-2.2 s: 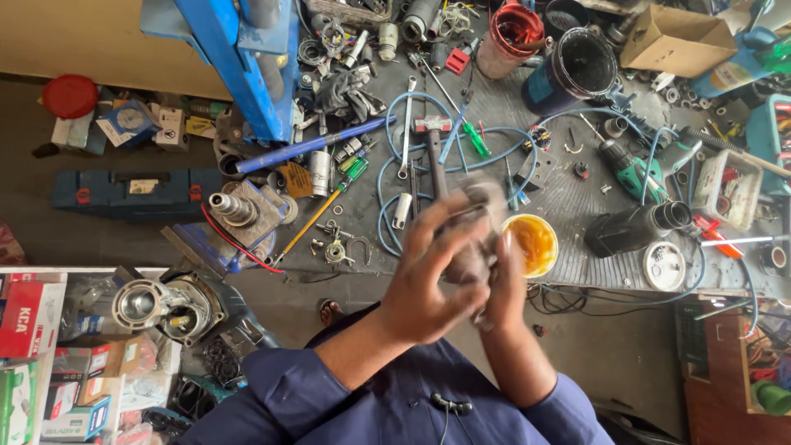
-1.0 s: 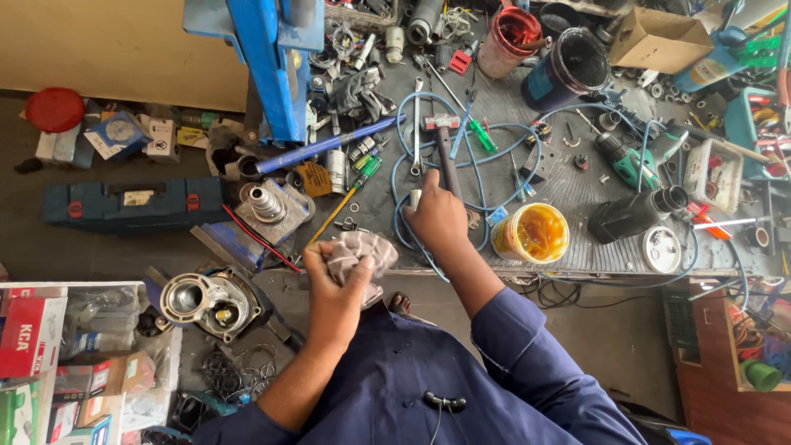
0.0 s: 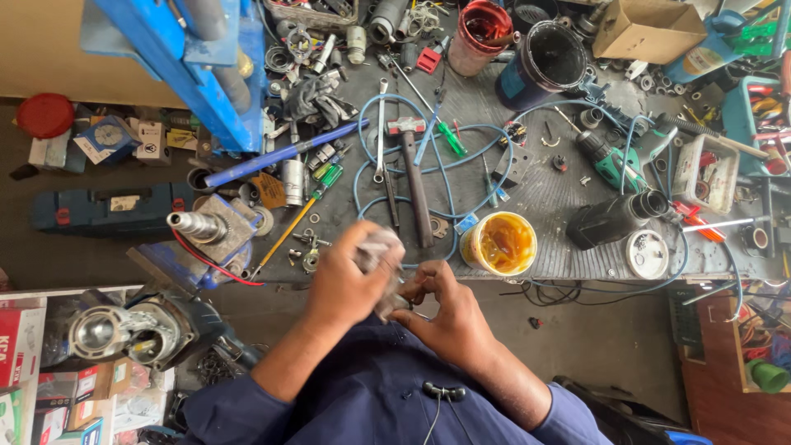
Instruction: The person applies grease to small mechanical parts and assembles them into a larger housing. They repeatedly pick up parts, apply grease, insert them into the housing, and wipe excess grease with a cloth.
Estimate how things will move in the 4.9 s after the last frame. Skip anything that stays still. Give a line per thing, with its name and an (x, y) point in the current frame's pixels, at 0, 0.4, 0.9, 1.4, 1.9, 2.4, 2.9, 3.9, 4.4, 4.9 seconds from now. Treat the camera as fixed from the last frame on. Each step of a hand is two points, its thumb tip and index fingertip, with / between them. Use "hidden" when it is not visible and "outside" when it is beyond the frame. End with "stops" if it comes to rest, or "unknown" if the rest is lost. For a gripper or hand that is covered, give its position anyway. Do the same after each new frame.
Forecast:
checked cloth rag: (379, 262) (388, 159) stops
silver hollow piston cylinder: (404, 300) (437, 297) (418, 297) (353, 329) (273, 362) (233, 381) (250, 360) (309, 349) (322, 347) (302, 341)
left hand: (397, 252)/(383, 233) (404, 194)/(380, 140) (412, 300)/(411, 274) (357, 346)/(342, 325) (266, 375)/(258, 355) (220, 402)/(208, 379) (229, 393)/(217, 363) (295, 373)/(282, 345) (315, 362)/(310, 338) (296, 355)/(290, 329)
right hand: (395, 318)/(419, 276) (440, 310)/(459, 257) (440, 298)/(419, 259) (375, 349)/(367, 316) (336, 296)/(328, 273) (281, 267)/(287, 252) (301, 374)/(307, 358) (329, 365)/(326, 323) (342, 354)/(338, 334) (351, 331)/(345, 296)

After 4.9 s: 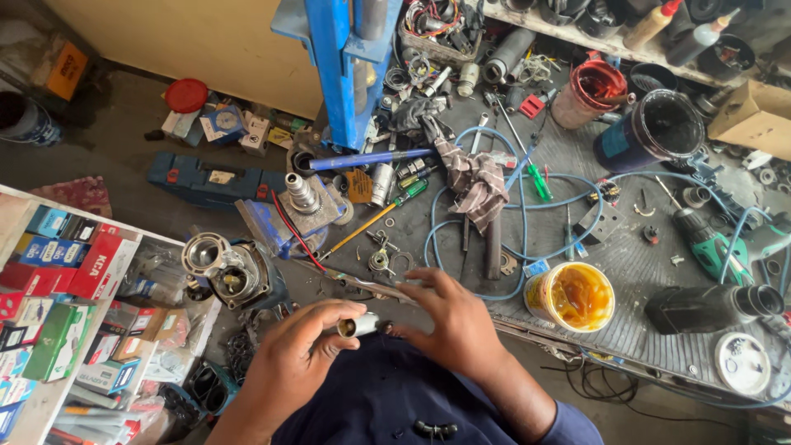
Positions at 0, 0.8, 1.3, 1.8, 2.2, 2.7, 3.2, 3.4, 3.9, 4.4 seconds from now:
silver hollow piston cylinder: (358, 325) (305, 345) (279, 356) (279, 359) (287, 356) (236, 382) outside outside outside hidden
left hand: (351, 336)/(355, 307) (310, 359)/(301, 329) (284, 372)/(275, 340) (283, 372)/(275, 341) (286, 368)/(283, 341) (227, 391)/(219, 370) outside outside outside/(244, 436) (258, 352)/(244, 354)
right hand: (403, 334)/(407, 297) (376, 267)/(372, 256) (377, 273)/(367, 258) (384, 262)/(377, 257) (372, 248)/(362, 236) (384, 306)/(374, 288) (373, 384)/(365, 372) (366, 418)/(360, 405) (332, 417)/(336, 411) (308, 362)/(312, 350)

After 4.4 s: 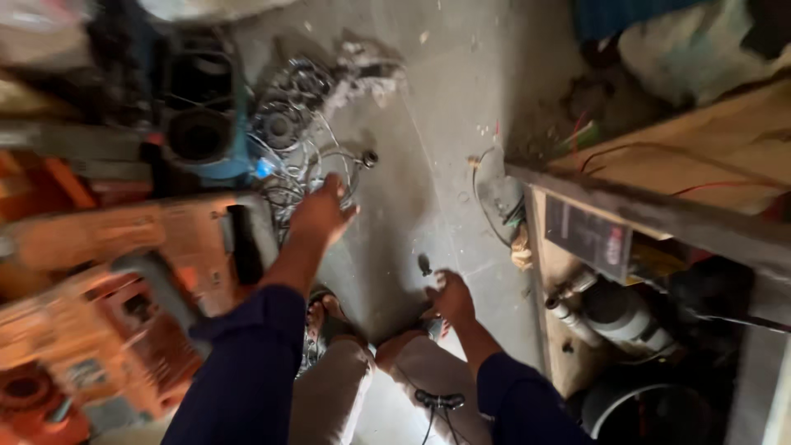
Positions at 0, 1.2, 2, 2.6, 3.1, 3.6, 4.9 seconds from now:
round wobble bearing with pin: (368, 159) (392, 221) hidden hidden hidden hidden hidden
left hand: (389, 190)/(356, 154) (430, 181)/(434, 186) unknown
right hand: (409, 276)/(422, 255) (418, 234)/(442, 224) unknown

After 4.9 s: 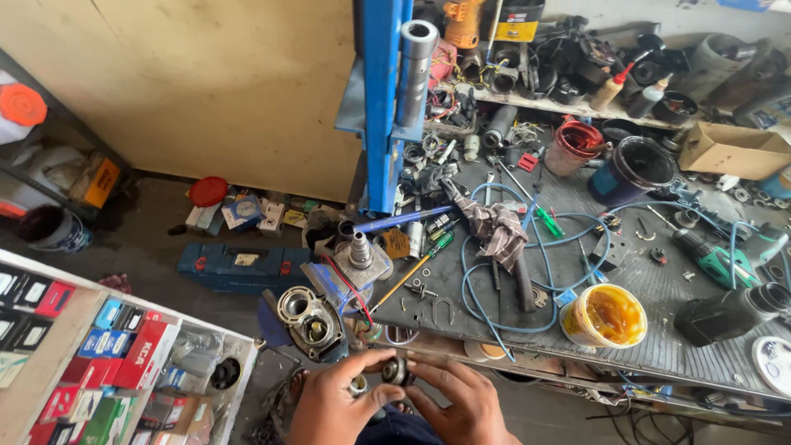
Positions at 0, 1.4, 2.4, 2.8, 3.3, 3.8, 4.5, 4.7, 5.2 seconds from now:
silver hollow piston cylinder: (358, 384) (232, 331) (284, 377) (287, 372) (229, 290) (277, 289) (284, 288) stops
round wobble bearing with pin: (392, 370) (337, 326) (348, 335) (328, 338) (335, 323) (329, 319) (330, 329) (329, 324) (323, 327)
left hand: (402, 389)/(394, 347) (224, 333)/(214, 309) (295, 397)/(322, 336) (296, 391)/(317, 339) (228, 303)/(254, 262) (286, 305)/(289, 274) (292, 306)/(292, 276) (293, 306)/(295, 277) (295, 303)/(299, 274)
right hand: (409, 392)/(414, 362) (333, 340)/(341, 318) (342, 354)/(355, 335) (329, 355)/(330, 338) (327, 346)/(335, 322) (319, 337)/(330, 321) (312, 333)/(322, 328) (311, 340)/(316, 322) (316, 352)/(309, 323)

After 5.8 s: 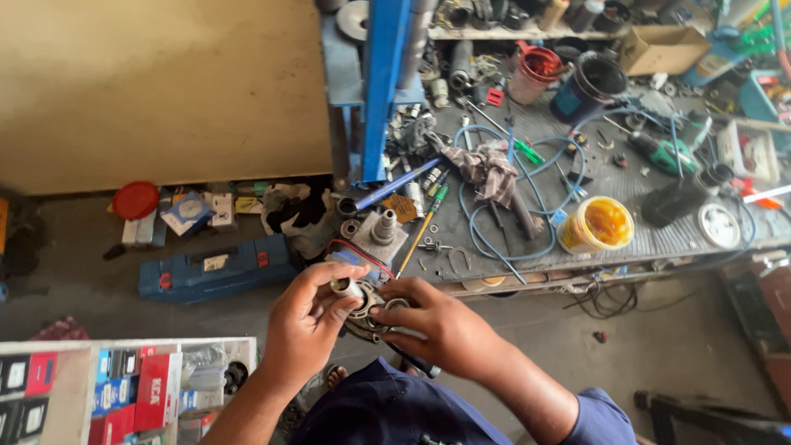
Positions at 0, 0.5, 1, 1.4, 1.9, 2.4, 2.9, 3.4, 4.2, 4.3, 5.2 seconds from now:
left hand: (357, 299)/(352, 271) (358, 299)/(352, 271) (358, 300)/(351, 271) (356, 299)/(349, 270) (357, 298)/(351, 269) (354, 294)/(346, 267) (351, 294)/(333, 263) (351, 293)/(331, 262) (351, 286)/(344, 257) stops
right hand: (390, 337)/(377, 316) (397, 331)/(394, 311) (415, 330)/(387, 321) (402, 339)/(373, 319) (382, 331)/(385, 304) (389, 334)/(392, 310) (401, 337)/(398, 312) (413, 308)/(414, 309) (387, 329)/(404, 312) (390, 331)/(405, 317) (402, 326)/(412, 305)

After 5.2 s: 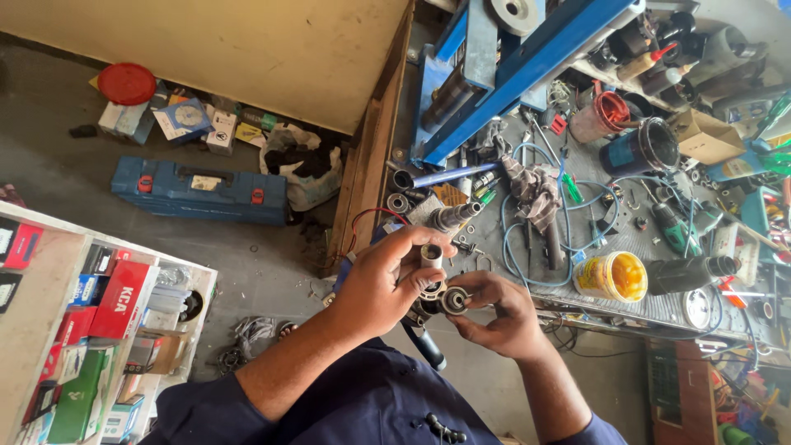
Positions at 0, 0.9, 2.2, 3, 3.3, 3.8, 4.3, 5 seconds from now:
right hand: (451, 318)/(474, 302) (450, 321)/(454, 295) (447, 315)/(454, 295) (438, 323)/(454, 290) (434, 321)/(448, 299) (437, 315)/(446, 307) (448, 315)/(439, 310) (444, 309)/(432, 309)

